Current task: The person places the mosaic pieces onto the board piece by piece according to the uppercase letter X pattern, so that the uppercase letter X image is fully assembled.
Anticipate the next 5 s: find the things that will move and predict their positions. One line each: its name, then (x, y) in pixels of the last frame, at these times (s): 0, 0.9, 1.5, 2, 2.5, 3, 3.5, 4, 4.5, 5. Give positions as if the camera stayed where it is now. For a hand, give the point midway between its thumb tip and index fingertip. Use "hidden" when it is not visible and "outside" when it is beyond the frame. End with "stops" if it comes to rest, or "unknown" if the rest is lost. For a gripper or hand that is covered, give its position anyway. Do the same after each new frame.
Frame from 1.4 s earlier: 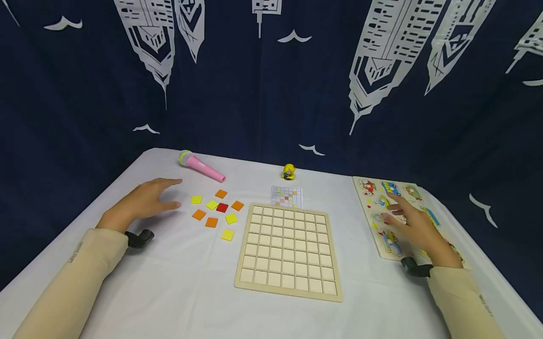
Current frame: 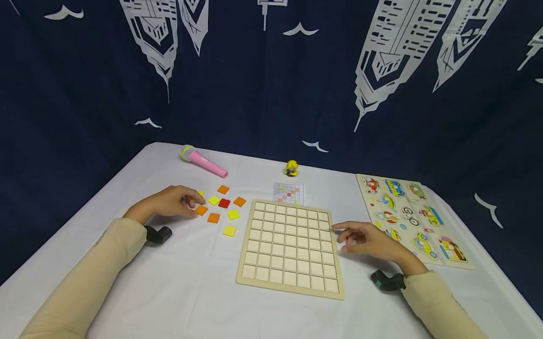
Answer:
orange square mosaic tile: (201, 210) (202, 210) (203, 208) (209, 206) (223, 204) (241, 204) (257, 208) (265, 213) (269, 214) (270, 216)
left hand: (207, 210) (206, 211) (206, 209) (212, 207) (226, 206) (243, 206) (260, 211) (269, 214) stops

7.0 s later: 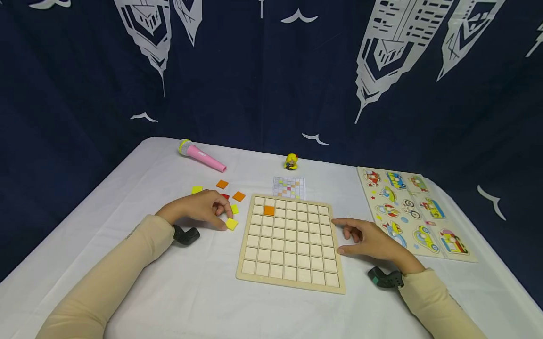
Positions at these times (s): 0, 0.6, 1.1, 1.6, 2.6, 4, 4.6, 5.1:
yellow square mosaic tile: (231, 224) (237, 211) (247, 204) (260, 201) (301, 201) (315, 215) stops
left hand: (233, 225) (240, 213) (249, 206) (263, 203) (303, 203) (318, 218) stops

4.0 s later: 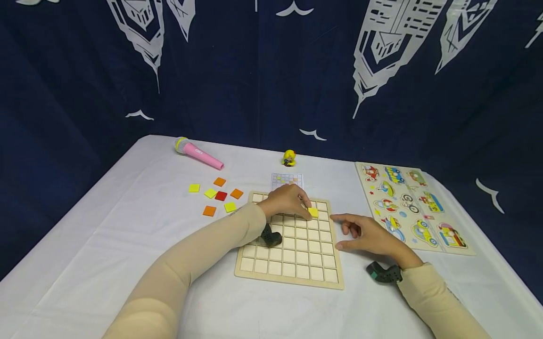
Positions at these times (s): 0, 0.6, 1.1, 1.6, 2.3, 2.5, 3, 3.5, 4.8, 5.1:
orange square mosaic tile: (210, 211) (210, 211) (210, 211) (210, 211) (210, 211) (210, 211) (210, 211) (210, 211) (216, 206) (224, 202)
left hand: (316, 215) (316, 215) (319, 214) (309, 208) (268, 210) (255, 204) (226, 204) (215, 210) (219, 207) (227, 203)

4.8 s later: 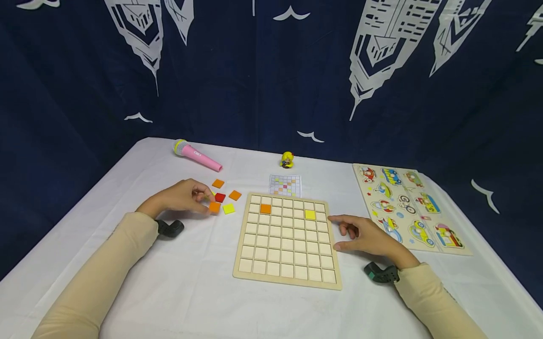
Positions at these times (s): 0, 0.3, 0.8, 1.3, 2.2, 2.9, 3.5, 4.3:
orange square mosaic tile: (215, 207) (222, 203) (238, 206) (255, 210) (274, 217) stops
left hand: (217, 208) (225, 205) (240, 208) (257, 212) (277, 219) (279, 221) (279, 217) (252, 212)

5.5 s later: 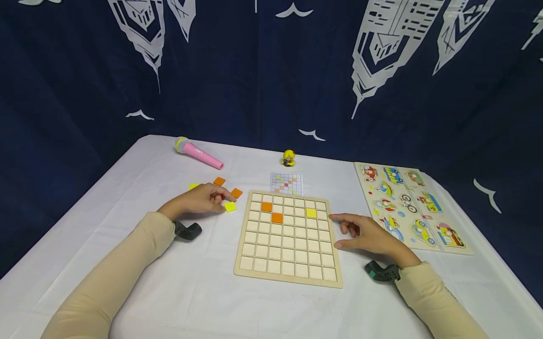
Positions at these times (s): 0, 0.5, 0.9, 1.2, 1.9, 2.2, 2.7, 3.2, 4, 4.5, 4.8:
yellow square mosaic tile: (230, 206) (234, 207) (235, 205) (238, 204) (254, 203) (264, 204) (284, 205) (297, 211) (300, 221) stops
left hand: (235, 207) (237, 207) (238, 206) (241, 205) (256, 206) (266, 206) (286, 207) (299, 214) (303, 223) (303, 222) (300, 217)

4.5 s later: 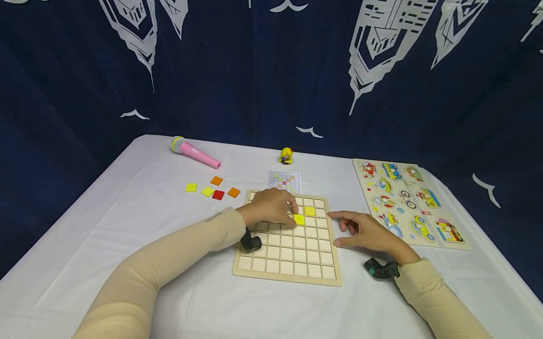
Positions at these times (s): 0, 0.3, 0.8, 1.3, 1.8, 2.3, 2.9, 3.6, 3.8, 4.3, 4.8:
red square mosaic tile: (218, 195) (218, 195) (218, 195) (218, 195) (218, 195) (218, 195) (218, 195) (219, 193) (222, 192) (233, 193) (248, 204)
left hand: (302, 221) (298, 216) (283, 220) (252, 205) (230, 195) (223, 194) (223, 195) (225, 194) (227, 194) (238, 195) (252, 206)

